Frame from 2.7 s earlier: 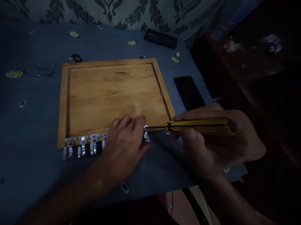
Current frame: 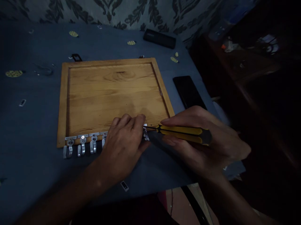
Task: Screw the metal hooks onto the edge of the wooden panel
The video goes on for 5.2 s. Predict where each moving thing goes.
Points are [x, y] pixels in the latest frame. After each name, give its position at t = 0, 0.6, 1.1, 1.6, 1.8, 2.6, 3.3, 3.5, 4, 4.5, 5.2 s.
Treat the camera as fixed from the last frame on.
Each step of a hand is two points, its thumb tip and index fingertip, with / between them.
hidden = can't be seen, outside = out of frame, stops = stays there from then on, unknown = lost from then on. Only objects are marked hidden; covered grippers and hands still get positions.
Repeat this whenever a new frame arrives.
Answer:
yellow and black screwdriver: [176, 131] [176, 130] [184, 131] [193, 132] [189, 132] [187, 125] [181, 124] [186, 124] [190, 128] [184, 126] [176, 126]
left hand: [146, 135]/[146, 125] [146, 135]/[146, 124] [145, 139]/[146, 125] [144, 137]/[145, 119] [144, 138]/[146, 119] [143, 138]/[144, 118] [143, 139]/[145, 120] [143, 138]/[144, 119] [144, 138]/[145, 123] [145, 138]/[146, 125] [145, 138]/[145, 122]

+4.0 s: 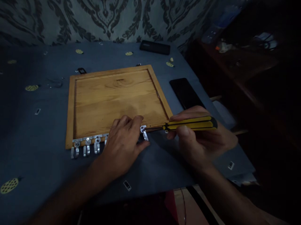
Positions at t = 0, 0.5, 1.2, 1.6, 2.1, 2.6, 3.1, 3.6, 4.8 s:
yellow and black screwdriver: [181, 125] [178, 124] [171, 122] [168, 119] [169, 118] [168, 119] [190, 120] [174, 119] [168, 120]
right hand: [173, 125]/[169, 124] [168, 124]/[164, 123] [155, 129]/[151, 115] [150, 126]/[151, 123] [147, 122]/[159, 123] [147, 121]/[159, 123] [160, 121]/[164, 123] [155, 120]/[162, 121] [151, 124]/[153, 125]

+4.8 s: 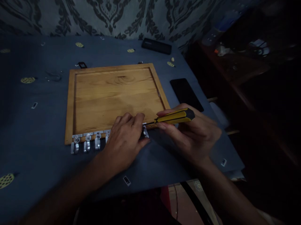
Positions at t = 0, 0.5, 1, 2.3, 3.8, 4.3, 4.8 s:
yellow and black screwdriver: [167, 119] [165, 116] [187, 111] [174, 118] [134, 91] stops
silver metal hook: [54, 77] [54, 77] [54, 77] [54, 77] [54, 77] [16, 67] outside
left hand: [145, 136]/[145, 122] [145, 136]/[144, 124] [145, 137]/[144, 124] [143, 137]/[146, 118] [52, 79]/[45, 71] unknown
right hand: [154, 121]/[157, 121] [153, 117]/[159, 122] [176, 110]/[174, 107] [171, 115]/[172, 121] unknown

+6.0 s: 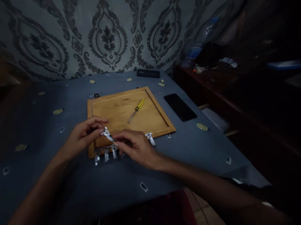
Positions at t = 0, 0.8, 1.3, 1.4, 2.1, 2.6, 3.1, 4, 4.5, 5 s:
silver metal hook: [108, 134] [166, 133] [160, 135] [159, 135] [159, 136] stops
left hand: [105, 130]/[108, 122] [123, 133]/[123, 131] [152, 146]/[150, 137] [154, 147]/[152, 137] [159, 145]/[155, 137] [158, 143]/[154, 137] [159, 142]/[154, 137] stops
right hand: [113, 142]/[110, 141] [170, 136]/[170, 142] [163, 138]/[162, 144] [162, 139]/[162, 145] [161, 140]/[161, 148] [162, 140]/[163, 149] [163, 139]/[163, 149] [163, 138]/[164, 150] [168, 138]/[162, 135] [165, 142]/[156, 135]

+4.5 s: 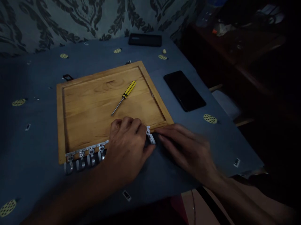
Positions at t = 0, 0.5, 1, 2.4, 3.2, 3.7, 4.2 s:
left hand: [151, 142]/[146, 134] [151, 142]/[146, 135] [151, 145]/[142, 132] [153, 142]/[144, 134] [151, 142]/[145, 134] [151, 142]/[145, 133] [141, 131]/[139, 122]
right hand: [160, 138]/[152, 134] [156, 141]/[145, 133] [155, 140]/[144, 133] [157, 139]/[146, 133] [156, 140]/[146, 133] [155, 140]/[147, 135] [155, 139]/[146, 136]

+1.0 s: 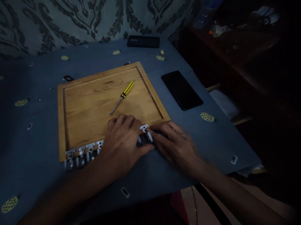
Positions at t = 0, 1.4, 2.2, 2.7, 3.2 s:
left hand: [149, 143]/[141, 131] [151, 140]/[143, 132] [149, 140]/[143, 132] [149, 140]/[143, 131] [138, 129]/[137, 120]

